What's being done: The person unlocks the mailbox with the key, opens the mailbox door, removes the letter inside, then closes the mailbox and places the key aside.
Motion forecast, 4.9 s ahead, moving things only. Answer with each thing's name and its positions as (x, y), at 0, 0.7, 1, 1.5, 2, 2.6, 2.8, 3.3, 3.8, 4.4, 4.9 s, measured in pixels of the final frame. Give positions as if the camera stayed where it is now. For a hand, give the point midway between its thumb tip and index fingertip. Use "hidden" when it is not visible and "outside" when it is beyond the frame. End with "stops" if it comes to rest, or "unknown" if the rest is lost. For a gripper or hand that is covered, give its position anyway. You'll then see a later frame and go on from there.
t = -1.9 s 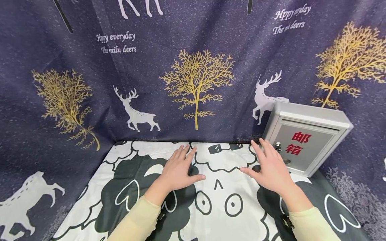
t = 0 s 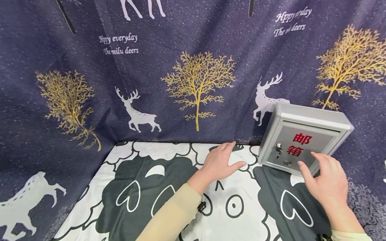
silver metal mailbox: (305, 140) (305, 140) (305, 140) (305, 140) (305, 140) (305, 140) (305, 140) (303, 141) (300, 141) (290, 140) (275, 136)
left hand: (240, 151) (251, 148) (253, 143) (257, 140) (263, 141) (268, 141) (268, 140) (268, 140) (264, 141) (256, 140) (242, 138)
right hand: (308, 157) (327, 158) (333, 157) (334, 155) (333, 154) (332, 155) (330, 156) (328, 156) (325, 156) (314, 155) (298, 151)

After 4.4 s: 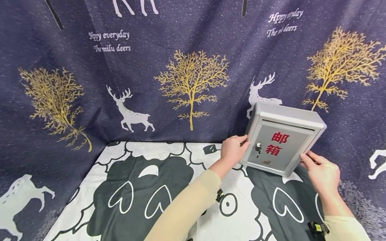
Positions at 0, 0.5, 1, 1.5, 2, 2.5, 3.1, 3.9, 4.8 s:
silver metal mailbox: (282, 139) (268, 135) (254, 134) (239, 134) (223, 134) (212, 135) (204, 135) stops
left hand: (249, 139) (235, 137) (222, 137) (208, 139) (194, 140) (183, 141) (175, 143) stops
right hand: (305, 153) (290, 150) (276, 148) (261, 146) (246, 145) (235, 143) (227, 144) stops

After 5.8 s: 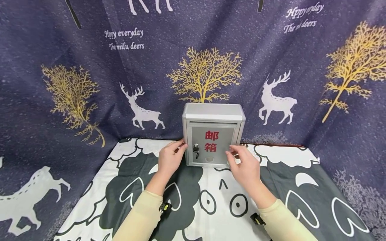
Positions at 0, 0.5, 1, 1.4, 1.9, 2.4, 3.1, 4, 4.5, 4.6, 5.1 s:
right hand: (228, 150) (208, 154) (195, 152) stops

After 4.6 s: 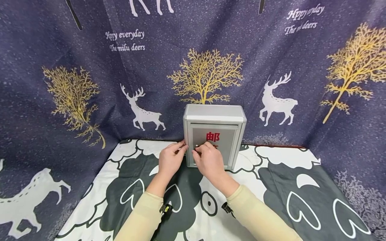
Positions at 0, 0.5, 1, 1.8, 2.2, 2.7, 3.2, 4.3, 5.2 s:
small keys with black heads: (197, 151) (197, 151) (197, 151) (197, 150) (196, 151) (197, 155) (200, 161) (216, 180) (233, 186)
right hand: (194, 151) (194, 151) (195, 151) (195, 151) (195, 154) (197, 159) (201, 167) (216, 180) (233, 186)

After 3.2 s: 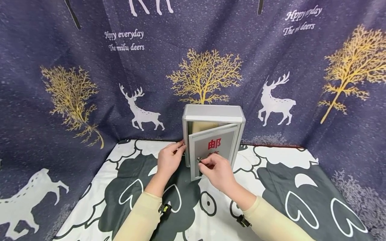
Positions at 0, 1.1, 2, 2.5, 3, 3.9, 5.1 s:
small keys with black heads: (200, 161) (215, 180) (232, 186) (240, 188) (248, 189) stops
left hand: (184, 143) (184, 144) (184, 144) (184, 144) (184, 144) (182, 148) (203, 140)
right hand: (200, 166) (215, 180) (232, 186) (240, 187) (247, 186) stops

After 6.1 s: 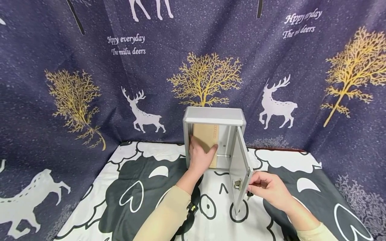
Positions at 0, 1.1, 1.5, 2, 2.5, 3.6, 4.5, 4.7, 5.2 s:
brown paper envelope: (206, 144) (208, 146) (209, 145) (211, 146) (213, 147) (202, 159) (174, 158) (167, 155) (156, 154)
left hand: (202, 139) (202, 139) (203, 141) (203, 143) (206, 141) (195, 151) (166, 151) (159, 148) (146, 145)

